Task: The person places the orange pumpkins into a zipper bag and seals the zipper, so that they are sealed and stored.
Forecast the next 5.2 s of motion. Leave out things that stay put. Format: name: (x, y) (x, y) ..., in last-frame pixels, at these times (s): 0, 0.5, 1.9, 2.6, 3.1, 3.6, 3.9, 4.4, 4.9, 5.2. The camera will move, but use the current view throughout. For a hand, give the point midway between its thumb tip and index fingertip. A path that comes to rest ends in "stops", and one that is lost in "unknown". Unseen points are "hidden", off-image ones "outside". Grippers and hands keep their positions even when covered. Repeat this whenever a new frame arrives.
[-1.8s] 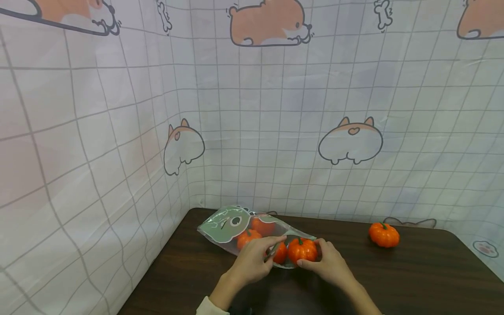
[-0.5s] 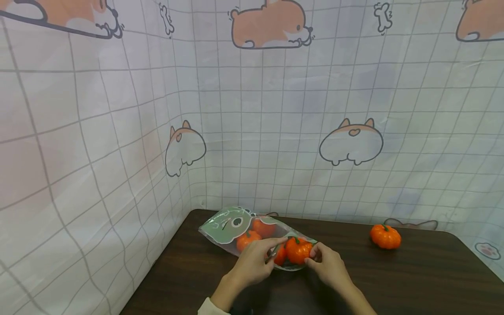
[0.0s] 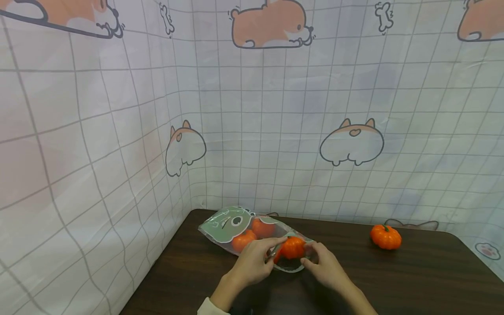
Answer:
right hand: (299, 250) (294, 251) (314, 242) (342, 234) (370, 236) (389, 243) (392, 245) (390, 240) (385, 235) (385, 233)

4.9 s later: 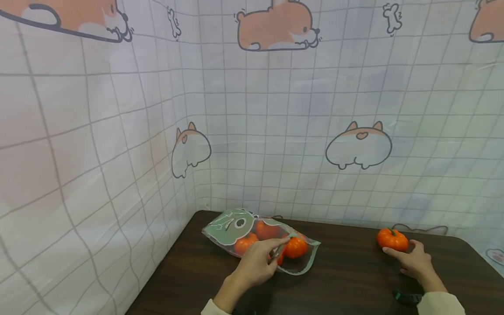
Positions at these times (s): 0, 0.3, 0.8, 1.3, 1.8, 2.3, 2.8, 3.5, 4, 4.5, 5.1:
small orange pumpkin: (392, 241) (393, 240) (392, 240) (397, 244) (398, 250) (380, 241) (354, 235) (336, 243) (326, 248) (318, 261) (313, 262)
right hand: (392, 240) (392, 238) (390, 237) (396, 241) (397, 248) (379, 237) (353, 233) (336, 240) (326, 246) (319, 256) (314, 256)

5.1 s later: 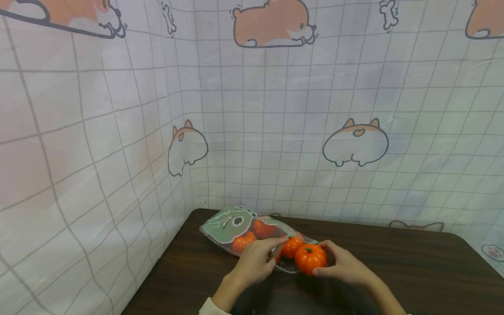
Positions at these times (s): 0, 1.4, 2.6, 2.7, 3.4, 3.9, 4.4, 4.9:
small orange pumpkin: (310, 259) (304, 252) (298, 249) (297, 248) (290, 245) (296, 242) stops
left hand: (279, 245) (285, 246) (286, 247) (286, 247) (283, 248) (284, 249) (288, 252) (292, 258)
right hand: (311, 254) (306, 249) (306, 254) (305, 254) (300, 254) (305, 246) (303, 242) (308, 238)

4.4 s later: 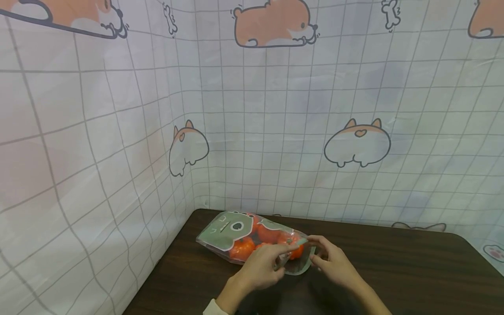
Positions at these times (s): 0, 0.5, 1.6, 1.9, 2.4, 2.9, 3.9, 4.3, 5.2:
clear zipper bag with green cartoon print: (257, 241) (258, 240) (263, 241) (263, 241) (264, 242) (264, 241) (263, 241) (264, 242) (267, 243)
left hand: (290, 253) (293, 259) (290, 264) (292, 264) (292, 263) (292, 263) (291, 262) stops
right hand: (305, 243) (310, 239) (309, 253) (302, 268) (300, 266) (301, 265) (303, 264) (306, 263) (311, 263)

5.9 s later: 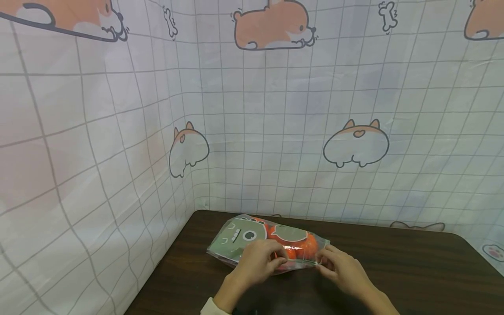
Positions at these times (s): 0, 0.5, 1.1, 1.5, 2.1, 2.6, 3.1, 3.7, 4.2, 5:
clear zipper bag with green cartoon print: (269, 243) (272, 244) (275, 244) (276, 245) (278, 245) (281, 246) (282, 246) stops
left hand: (285, 257) (283, 255) (281, 253) (281, 252) (280, 251) (280, 251) (279, 251) (279, 251) (284, 254) (306, 276)
right hand: (313, 261) (317, 260) (324, 259) (328, 257) (332, 256) (338, 255) (342, 254) (347, 255) (347, 256) (332, 251)

